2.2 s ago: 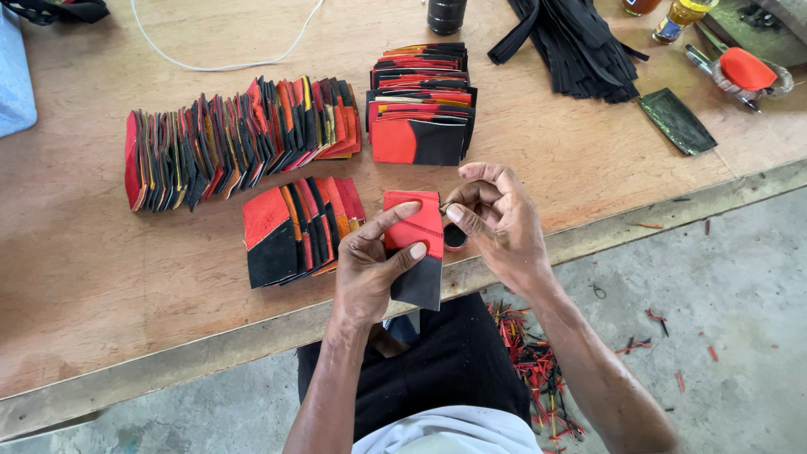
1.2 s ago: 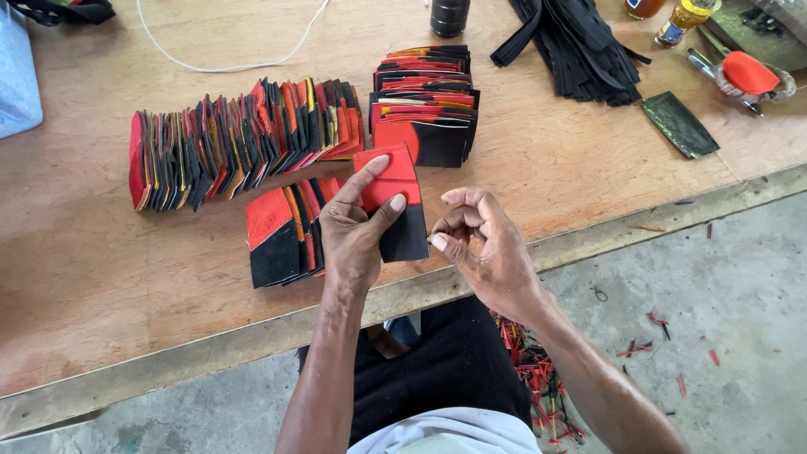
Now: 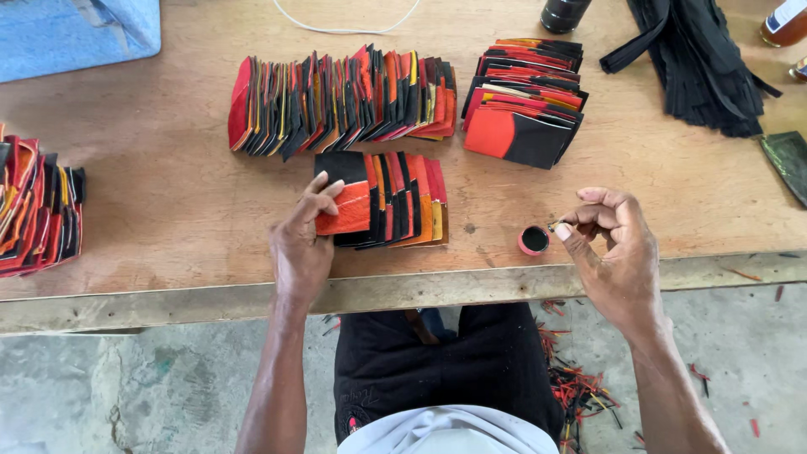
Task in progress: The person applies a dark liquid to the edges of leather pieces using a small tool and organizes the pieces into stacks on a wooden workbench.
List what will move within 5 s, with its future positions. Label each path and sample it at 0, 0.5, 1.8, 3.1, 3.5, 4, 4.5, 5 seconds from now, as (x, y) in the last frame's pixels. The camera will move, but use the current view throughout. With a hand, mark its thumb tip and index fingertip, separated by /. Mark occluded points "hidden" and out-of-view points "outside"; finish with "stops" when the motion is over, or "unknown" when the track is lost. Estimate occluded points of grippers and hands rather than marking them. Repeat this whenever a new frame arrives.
small dye applicator tool: (555, 224) (557, 219) (559, 231) (558, 180) (551, 181) (547, 185) (533, 198) (527, 213)
red and black leather piece with curved seam: (514, 137) (514, 137) (514, 137) (496, 227) (498, 229) (499, 216) (498, 199) (493, 185)
left hand: (325, 227)/(332, 214) (314, 246)/(338, 224) (474, 145)/(483, 101) (506, 220)/(505, 174) (507, 224)/(504, 177) (512, 217)/(504, 164) (514, 202)/(496, 143) (510, 184)/(489, 128)
right hand: (559, 229)/(583, 195) (560, 221)/(584, 191) (560, 235)/(565, 199) (564, 182)/(591, 151) (557, 183)/(582, 152) (553, 189)/(574, 156) (539, 202)/(559, 170) (532, 215)/(552, 178)

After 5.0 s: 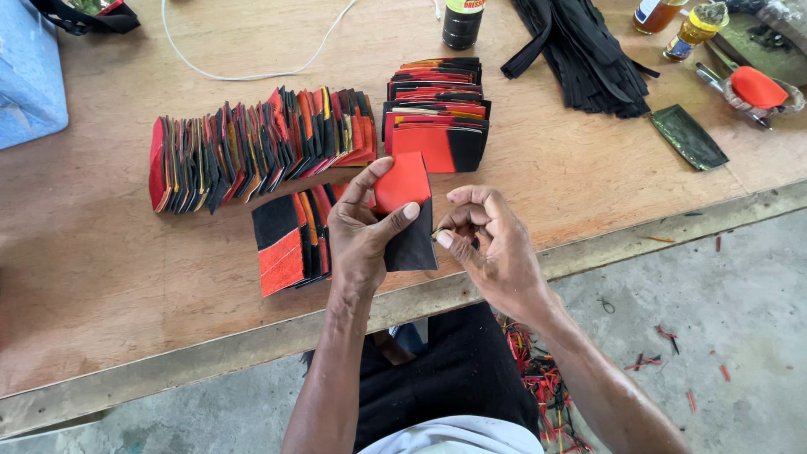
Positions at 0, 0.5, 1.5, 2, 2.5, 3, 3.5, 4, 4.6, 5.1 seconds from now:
small dye applicator tool: (438, 233) (436, 252) (446, 232) (447, 251) (440, 260) (435, 248) (412, 254) (405, 267) (463, 248) (477, 237)
red and black leather piece with curved seam: (406, 212) (401, 205) (406, 202) (402, 201) (398, 206) (348, 273) (383, 273) (376, 270) (256, 250) (269, 253)
left hand: (417, 210)/(390, 161) (408, 199)/(383, 156) (418, 197)/(383, 152) (411, 195)/(384, 149) (406, 201)/(368, 146) (341, 269)/(340, 234) (382, 264)/(375, 228) (376, 260)/(367, 226) (242, 287)/(240, 270) (243, 310)/(276, 262)
right hand: (441, 236)/(454, 197) (440, 254)/(450, 216) (446, 234)/(466, 193) (447, 253)/(462, 213) (444, 260)/(454, 224) (438, 250)/(454, 208) (413, 256)/(429, 212) (412, 268)/(421, 231) (469, 253)/(481, 219) (480, 239)/(493, 208)

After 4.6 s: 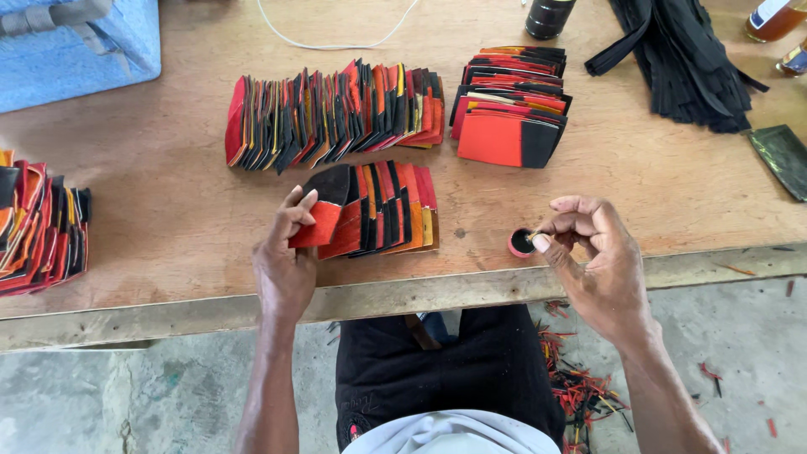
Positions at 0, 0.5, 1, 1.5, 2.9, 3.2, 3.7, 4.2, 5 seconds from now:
small dye applicator tool: (533, 236) (548, 227) (558, 214) (567, 234) (555, 228) (554, 231) (553, 230) (545, 215) (520, 214)
red and black leather piece with curved seam: (325, 208) (336, 213) (351, 210) stops
red leather piece with black end: (507, 141) (507, 141) (507, 141) (507, 141) (507, 141) (535, 155) (451, 162) (491, 258) (488, 269)
left hand: (306, 241)/(309, 225) (305, 264)/(341, 223) (496, 144)/(500, 95) (577, 54)/(546, 52) (484, 152)/(488, 124) (478, 163)/(481, 148) (412, 172)/(396, 148) (482, 260)/(477, 220) (489, 269)/(489, 228)
right hand: (539, 242)/(558, 208) (552, 230)/(571, 199) (562, 218)/(570, 186) (570, 240)/(581, 210) (560, 233)/(560, 203) (560, 236)/(557, 204) (557, 233)/(559, 203) (552, 216)/(570, 186) (527, 215)/(545, 181)

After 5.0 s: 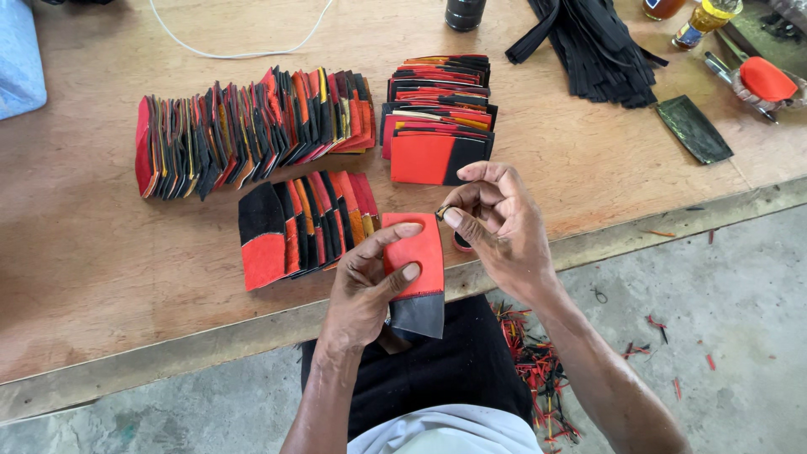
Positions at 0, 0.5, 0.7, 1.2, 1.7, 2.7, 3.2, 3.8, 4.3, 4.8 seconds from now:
small dye applicator tool: (443, 212) (436, 218) (434, 223) (430, 238) (426, 252) (474, 230) (471, 226) (486, 216) (477, 181) (445, 181)
red leather piece with black end: (415, 274) (410, 264) (405, 249) (391, 219) (376, 199) (248, 223) (256, 224) stops
red leather piece with black end: (438, 159) (438, 159) (438, 159) (438, 159) (438, 159) (438, 159) (438, 159) (439, 162) (398, 214) (411, 242)
left hand: (420, 272)/(415, 229) (415, 262)/(408, 218) (408, 247)/(400, 204) (396, 216)/(380, 173) (383, 196)/(359, 146) (233, 275)/(242, 253) (303, 228)/(315, 196) (409, 160)/(400, 143) (392, 190)/(383, 162) (415, 241)/(408, 201)
right hand: (449, 213)/(464, 176) (441, 220)/(456, 182) (440, 225)/(455, 188) (434, 241)/(448, 203) (429, 255)/(438, 219) (479, 235)/(495, 198) (474, 230)/(491, 194) (492, 219)/(509, 183) (479, 186)/(498, 143) (448, 185)/(465, 142)

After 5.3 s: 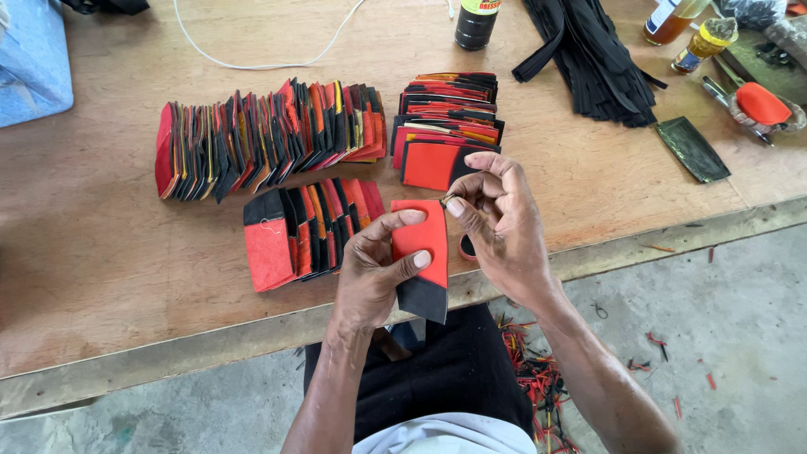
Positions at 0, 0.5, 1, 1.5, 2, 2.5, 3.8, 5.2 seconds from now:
small dye applicator tool: (448, 198) (443, 210) (438, 230) (434, 249) (440, 257) (438, 229) (490, 239) (485, 245)
red leather piece with black end: (420, 259) (417, 245) (405, 222) (390, 204) (391, 207) (405, 220) (257, 242) (264, 247)
red and textured black leather piece: (445, 166) (445, 166) (445, 166) (445, 166) (445, 166) (445, 166) (445, 166) (427, 160)
left hand: (428, 258)/(420, 219) (425, 243)/(414, 204) (414, 219)/(398, 180) (400, 199)/(378, 160) (396, 201)/(380, 163) (412, 218)/(399, 177) (232, 293)/(263, 251) (410, 150)/(404, 145)
right hand: (449, 204)/(469, 162) (448, 214)/(467, 176) (440, 232)/(459, 193) (436, 251)/(452, 209) (443, 259)/(457, 218) (442, 231)/(463, 191) (494, 243)/(513, 210) (491, 249)/(486, 219)

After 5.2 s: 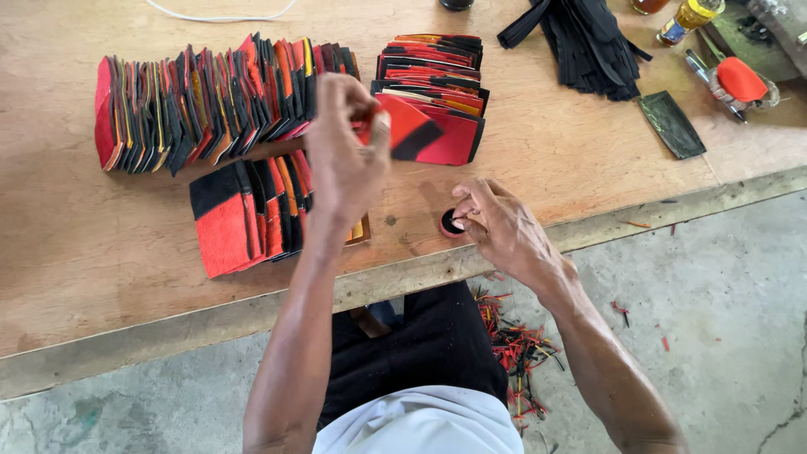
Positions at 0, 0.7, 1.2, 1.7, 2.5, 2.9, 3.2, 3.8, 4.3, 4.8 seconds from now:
small dye applicator tool: (458, 219) (445, 194) (440, 178) (435, 181) (426, 202) (420, 214) (417, 220) (409, 244) (420, 240) (429, 235)
red and textured black leather piece: (397, 126) (397, 235) (401, 236) (401, 231) (393, 206) (387, 199) (378, 191) (360, 180) (267, 202) (174, 219)
left hand: (379, 115)/(372, 108) (397, 236)/(389, 194) (403, 237)/(396, 192) (403, 231)/(394, 186) (398, 204)/(380, 160) (392, 198)/(370, 153) (386, 190)/(361, 146) (366, 176)/(330, 128) (268, 211)/(239, 186) (173, 234)/(170, 230)
right hand: (464, 224)/(459, 192) (451, 196)/(474, 155) (446, 180)/(466, 144) (439, 185)/(460, 150) (430, 204)/(448, 168) (424, 219)/(442, 180) (420, 222)/(437, 184) (413, 246)/(426, 207) (424, 243)/(438, 206) (432, 239)/(446, 203)

